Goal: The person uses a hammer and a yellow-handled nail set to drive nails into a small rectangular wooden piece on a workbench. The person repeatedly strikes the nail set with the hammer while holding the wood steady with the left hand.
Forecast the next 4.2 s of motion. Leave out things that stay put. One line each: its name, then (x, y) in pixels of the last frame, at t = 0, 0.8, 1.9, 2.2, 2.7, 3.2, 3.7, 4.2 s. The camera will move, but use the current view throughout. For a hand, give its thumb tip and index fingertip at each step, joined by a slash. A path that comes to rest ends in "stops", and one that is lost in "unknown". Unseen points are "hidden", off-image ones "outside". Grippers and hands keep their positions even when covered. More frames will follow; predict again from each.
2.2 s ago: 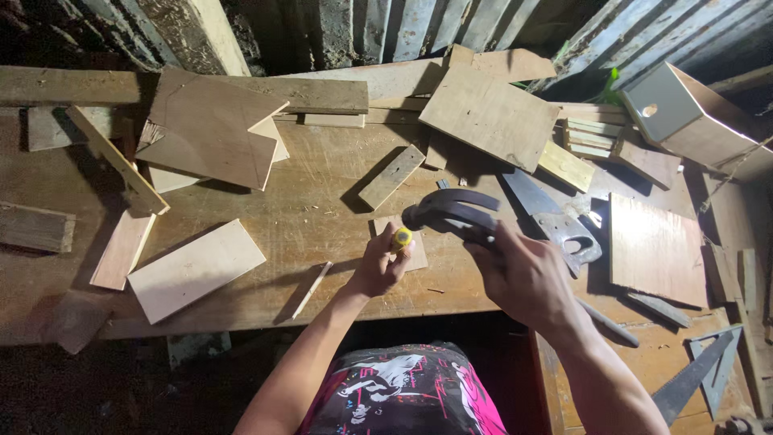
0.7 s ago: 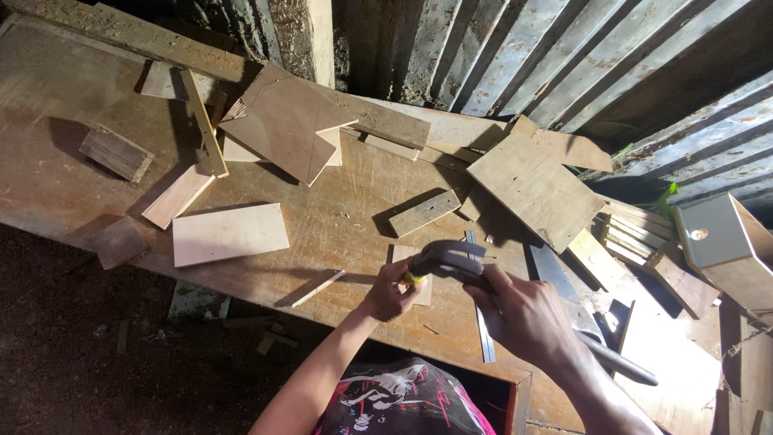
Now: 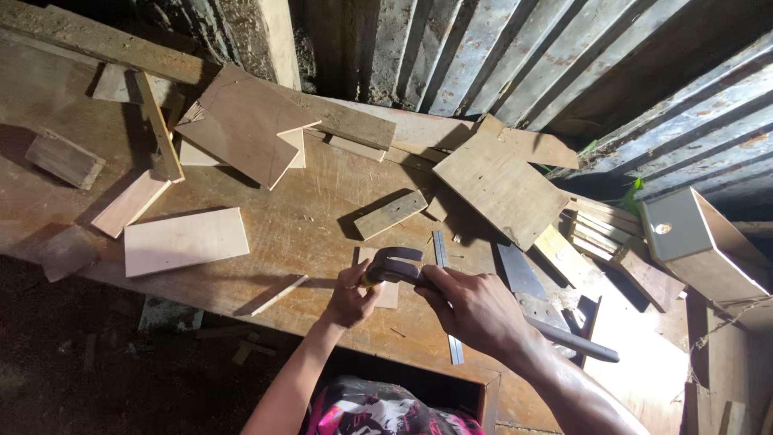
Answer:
black claw hammer: (413, 273) (411, 265) (395, 262) (411, 249) (405, 252) (399, 259) (397, 259) (407, 282)
yellow-handled chisel (nail set): (366, 282) (361, 277) (361, 272) (368, 263) (369, 266) (362, 270) (363, 269) (327, 244)
left hand: (380, 281)/(380, 269) (378, 272)/(382, 261) (379, 270)/(385, 263) (383, 269)/(383, 263) (385, 269)/(384, 265) (381, 268)/(387, 257) (381, 270)/(385, 263) (334, 236)/(332, 239)
right hand: (420, 292)/(425, 279) (420, 285)/(426, 271) (400, 278)/(412, 276) (414, 275)/(429, 264) (411, 277)/(424, 268) (404, 279)/(416, 273) (402, 277)/(414, 273) (412, 298)/(422, 302)

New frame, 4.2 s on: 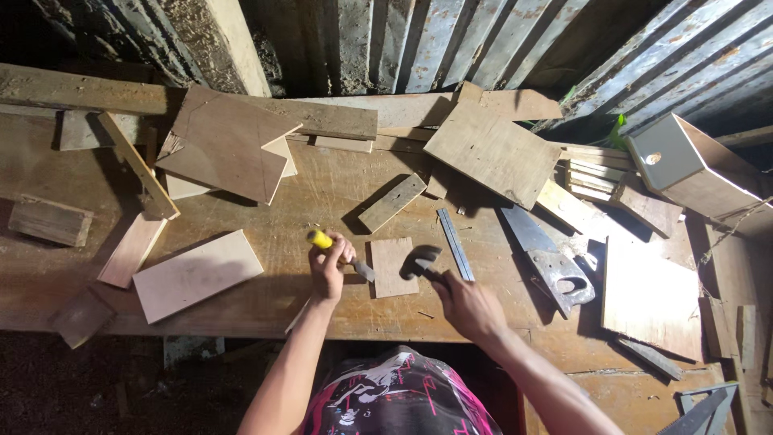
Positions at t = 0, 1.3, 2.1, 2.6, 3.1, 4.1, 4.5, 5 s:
black claw hammer: (426, 269) (423, 278) (469, 210) (481, 202) (476, 200) (440, 252) (430, 285) (430, 286)
yellow-handled chisel (nail set): (337, 250) (370, 244) (387, 248) (388, 247) (389, 248) (373, 241) (350, 238) (353, 236)
left hand: (342, 241)/(341, 244) (387, 248)/(383, 252) (404, 251)/(397, 251) (404, 251)/(398, 252) (405, 254)/(400, 252) (392, 247)/(390, 246) (356, 230)/(355, 232) (360, 226)/(357, 229)
right hand: (435, 283)/(444, 285) (430, 292)/(440, 292) (465, 236)/(473, 223) (483, 233)/(482, 210) (477, 234)/(481, 217) (444, 273)/(451, 267) (436, 303)/(447, 303) (435, 303)/(445, 303)

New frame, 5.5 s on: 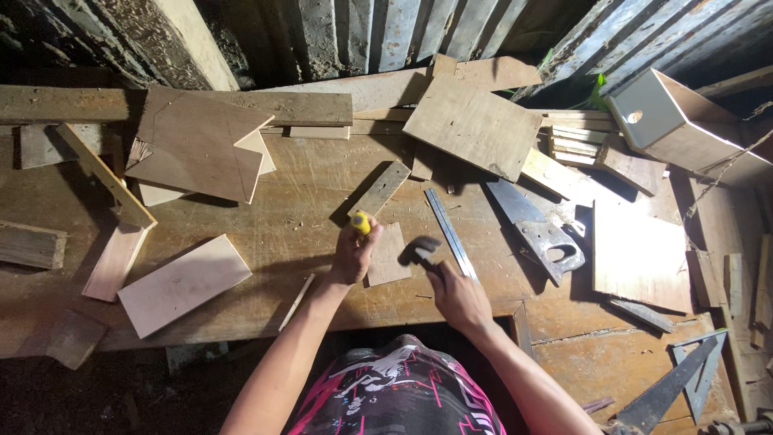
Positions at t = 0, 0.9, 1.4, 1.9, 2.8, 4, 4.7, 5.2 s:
black claw hammer: (422, 256) (420, 208) (430, 203) (428, 211) (416, 271) stops
yellow-handled chisel (nail set): (361, 225) (379, 228) (376, 224) (378, 226) (334, 226) (344, 214) (342, 213) (354, 217)
left hand: (380, 228)/(376, 233) (393, 231)/(392, 226) (393, 230)/(390, 229) (394, 233)/(392, 227) (341, 216)/(338, 217) (355, 207)/(350, 206) (349, 205)/(346, 206) (370, 214)/(366, 217)
right hand: (431, 273)/(439, 271) (424, 230)/(434, 220) (446, 228)/(455, 222) (445, 239)/(456, 230) (422, 290)/(433, 289) stops

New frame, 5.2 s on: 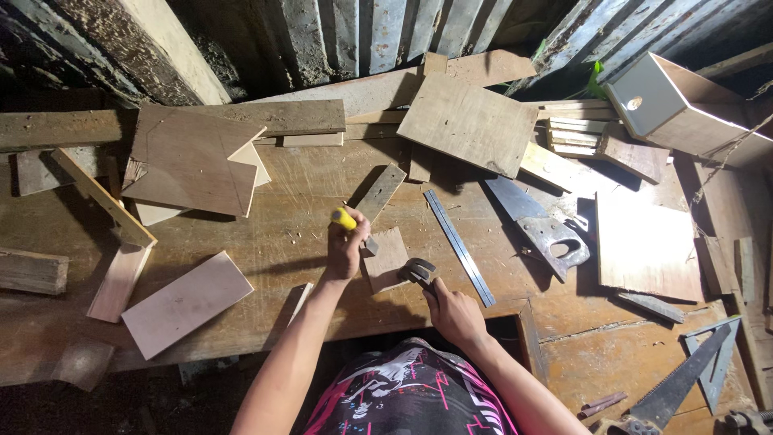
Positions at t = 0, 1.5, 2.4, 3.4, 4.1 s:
black claw hammer: (420, 275) (432, 199) (419, 282) stops
yellow-handled chisel (nail set): (350, 226) (381, 225) (328, 226) (335, 216) (355, 212)
left hand: (366, 223)/(362, 226) (399, 231)/(393, 233) (318, 201)/(326, 218) (329, 193)/(337, 210) (373, 210)/(372, 213)
right hand: (426, 293)/(437, 290) (440, 233)/(443, 218) (426, 299)/(434, 293) stops

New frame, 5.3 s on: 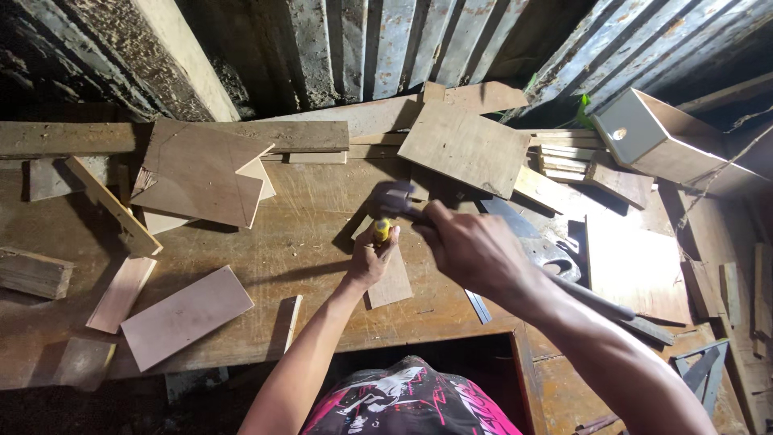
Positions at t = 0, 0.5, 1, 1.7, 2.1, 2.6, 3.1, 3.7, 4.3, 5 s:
black claw hammer: (408, 208) (433, 197) (430, 230) (426, 295) (425, 295) (425, 295) (425, 290) (478, 202) (444, 223) (421, 306)
yellow-handled chisel (nail set): (380, 231) (384, 230) (373, 227) (357, 213) (388, 220) (393, 227) (399, 237) (401, 236) (402, 236) (370, 227)
left hand: (397, 232)/(393, 235) (400, 230)/(395, 232) (387, 226)/(388, 229) (364, 214)/(368, 210) (395, 224)/(401, 217) (398, 233)/(401, 228) (406, 247)/(403, 238) (405, 247)/(406, 239) (403, 245)/(409, 238) (375, 226)/(374, 222)
right hand: (421, 228)/(435, 221) (445, 227)/(453, 220) (437, 255)/(442, 245) (431, 313)/(440, 313) (429, 313)/(440, 313) (429, 312)/(438, 310) (430, 310)/(440, 309) (469, 225)/(468, 215) (453, 249)/(465, 238) (425, 324)/(434, 323)

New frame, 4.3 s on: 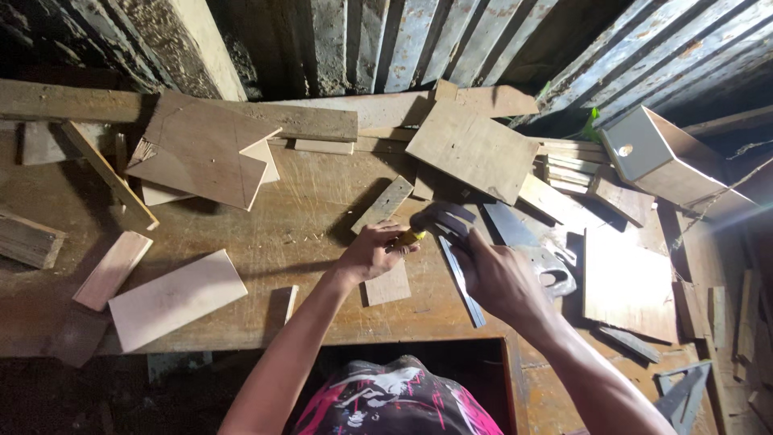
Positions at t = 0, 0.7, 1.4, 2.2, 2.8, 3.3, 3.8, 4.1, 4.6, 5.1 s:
black claw hammer: (452, 228) (419, 310) (420, 309) (416, 309) (416, 309) (417, 308) (494, 242) (489, 227) (471, 245) (470, 256)
yellow-handled chisel (nail set): (407, 238) (375, 227) (392, 229) (397, 235) (396, 236) (406, 245) (413, 248) (414, 251) stops
left hand: (408, 247)/(414, 241) (380, 226)/(380, 222) (400, 236)/(396, 235) (405, 244)/(397, 241) (404, 246)/(396, 243) (412, 254)/(405, 252) (417, 258)/(420, 250) (417, 261)/(420, 253) stops
right hand: (460, 254)/(471, 245) (422, 328)/(431, 327) (423, 328)/(431, 325) (421, 329)/(429, 326) (421, 328)/(429, 325) (423, 328)/(431, 325) (481, 262)/(478, 243) (485, 250)/(491, 241) (465, 267)/(471, 258) (468, 276)/(475, 261)

